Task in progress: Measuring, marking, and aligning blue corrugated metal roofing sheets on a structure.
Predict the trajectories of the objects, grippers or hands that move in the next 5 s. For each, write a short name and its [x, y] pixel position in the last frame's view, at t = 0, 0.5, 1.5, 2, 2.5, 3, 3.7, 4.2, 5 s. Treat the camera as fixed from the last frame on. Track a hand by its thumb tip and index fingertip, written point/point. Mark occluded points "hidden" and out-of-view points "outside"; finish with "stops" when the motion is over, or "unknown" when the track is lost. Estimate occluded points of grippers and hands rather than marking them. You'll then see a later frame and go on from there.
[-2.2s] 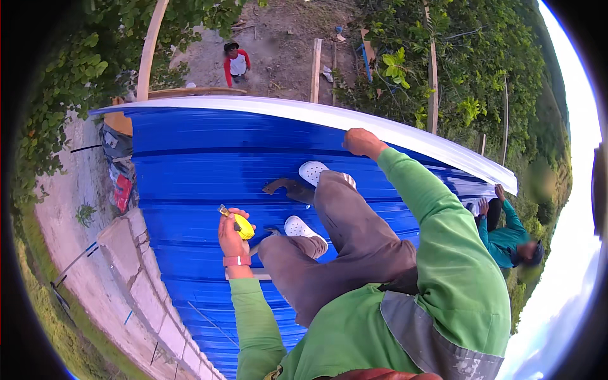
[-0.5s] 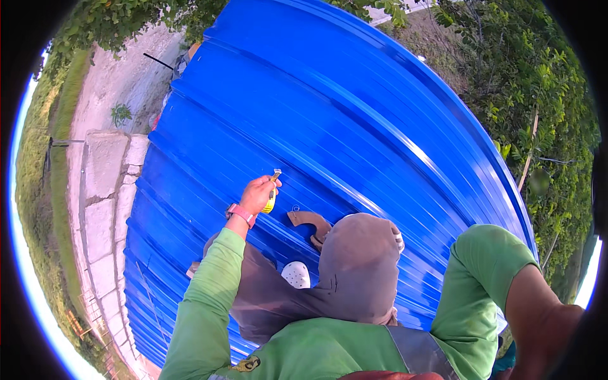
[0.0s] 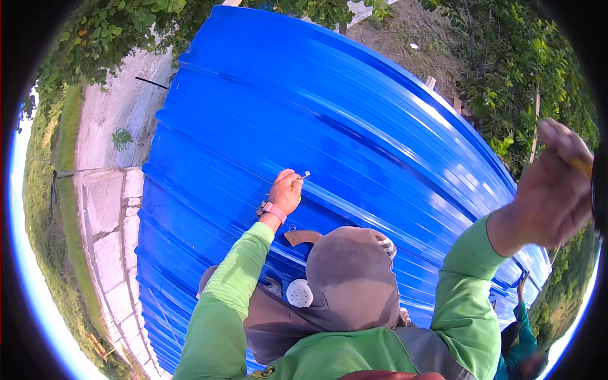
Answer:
blue corrugated roofing sheet with white underside: [356, 119] [372, 121] [376, 124] [373, 120] [376, 126] [370, 128] [381, 123] stops
yellow tape measure: [296, 183] [323, 158] [369, 132] [371, 90] [367, 94] [360, 160] [345, 181] stops
yellow pencil: hidden [423, 98] [424, 96] [419, 93] [420, 107] [400, 137] [424, 109] [422, 96] hidden
left hand: [293, 181]/[295, 181] [321, 164]/[320, 161] [365, 137]/[362, 135] [373, 97]/[372, 95] [370, 105]/[371, 103] [357, 169]/[358, 162] [358, 175]/[379, 131] [361, 175]/[381, 134] unknown

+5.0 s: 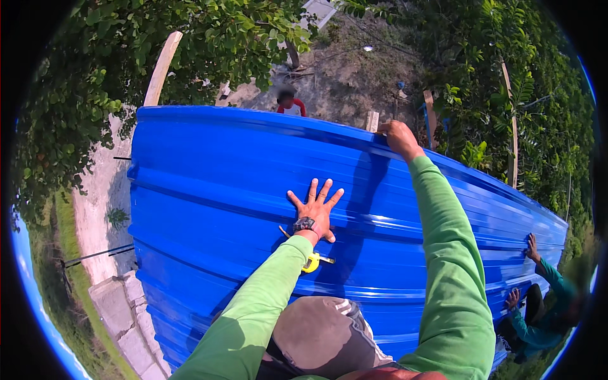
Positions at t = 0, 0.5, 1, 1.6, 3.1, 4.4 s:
blue corrugated roofing sheet with white underside: [342, 173] [341, 173] [341, 179] [347, 185] [425, 206] [425, 206]
yellow pencil: hidden hidden [368, 129] [377, 132] [486, 257] hidden
right hand: [388, 132]/[379, 129] [379, 137]/[374, 133] [381, 136]/[376, 130] [389, 133]/[382, 129] [409, 239]/[433, 240] unknown

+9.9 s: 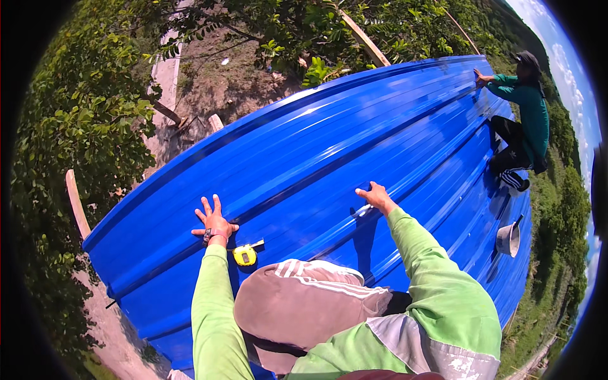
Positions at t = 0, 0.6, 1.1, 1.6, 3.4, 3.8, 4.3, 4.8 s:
blue corrugated roofing sheet with white underside: [290, 141] [290, 141] [290, 141] [290, 141] [236, 250] [225, 271] [218, 277] [235, 269]
yellow tape measure: [244, 256] [244, 256] [244, 256] [250, 262] hidden [173, 325] [180, 330] [175, 315]
yellow pencil: hidden [326, 188] [273, 205] [239, 153] [281, 227] [278, 234] [273, 243] [269, 251]
left hand: [239, 229]/[215, 194] [236, 226]/[214, 195] [239, 219]/[222, 195] [268, 259]/[252, 244] [166, 287]/[143, 290] [185, 304]/[154, 303] [193, 312]/[166, 308] [187, 305]/[168, 302]
right hand: [358, 191]/[375, 182] [347, 176]/[365, 163] [275, 207]/[277, 201] [243, 156]/[247, 153] [272, 242]/[277, 232] [277, 263]/[289, 250] [271, 263]/[271, 249] [268, 265]/[258, 251]

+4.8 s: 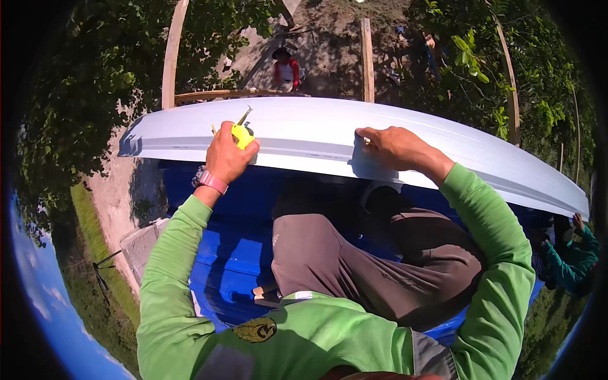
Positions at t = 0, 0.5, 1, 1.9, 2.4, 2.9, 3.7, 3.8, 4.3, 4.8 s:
blue corrugated roofing sheet with white underside: [328, 135] [319, 162] [349, 169] stops
yellow tape measure: [242, 136] [328, 74] [359, 89] [364, 79] [368, 77] [368, 74] [370, 63] stops
yellow pencil: [366, 141] [369, 142] [389, 71] hidden hidden [387, 72] [382, 55] stops
left hand: [256, 139]/[235, 128] [343, 61]/[341, 67] [363, 75]/[367, 80] [361, 63]/[364, 71] [365, 62]/[367, 70] [366, 63]/[368, 72] [380, 70]/[373, 68] [380, 72]/[378, 67] [381, 68]/[370, 61] [378, 66]/[367, 60]
right hand: [367, 145]/[362, 132] [365, 153]/[368, 161] [378, 74]/[379, 81] [397, 76]/[398, 79] [396, 74]/[390, 77] [393, 62]/[390, 66] [385, 45]/[385, 50] stops

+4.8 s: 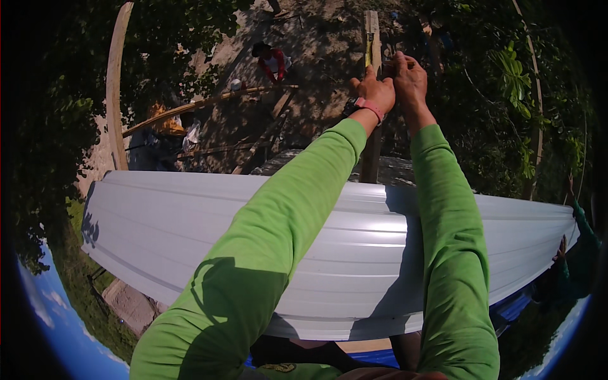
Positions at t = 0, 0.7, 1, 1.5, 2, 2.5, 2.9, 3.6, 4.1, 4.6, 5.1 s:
blue corrugated roofing sheet with white underside: [337, 256] [337, 256] [337, 256] [337, 256] [337, 256] [337, 256] [235, 219] [201, 281] [299, 259] [210, 223] [240, 198]
yellow tape measure: [370, 68] [372, 68] [377, 71] [372, 68] [366, 64] [368, 67] [371, 51] [130, 282] [275, 284] [274, 278] [168, 354]
yellow pencil: [390, 63] [392, 62] [394, 63] [384, 59] [377, 57] [391, 58] [395, 181] [288, 231] [238, 215] [257, 217] [259, 230]
left hand: [384, 79]/[368, 68] [387, 80]/[366, 69] [392, 83]/[374, 72] [381, 82]/[374, 74] [381, 83]/[366, 66] [389, 79]/[369, 69] [381, 50]/[367, 40] [122, 278]/[119, 276] [279, 274]/[266, 272] [283, 275]/[288, 271] [169, 352]/[153, 343]
right hand: [397, 52]/[394, 58] [399, 52]/[397, 54] [401, 59]/[399, 58] [389, 55]/[386, 55] [383, 52]/[382, 52] [399, 58]/[398, 58] [399, 196]/[394, 188] [275, 241]/[277, 223] [271, 242]/[251, 224] [273, 232]/[264, 222] [272, 242]/[271, 234]

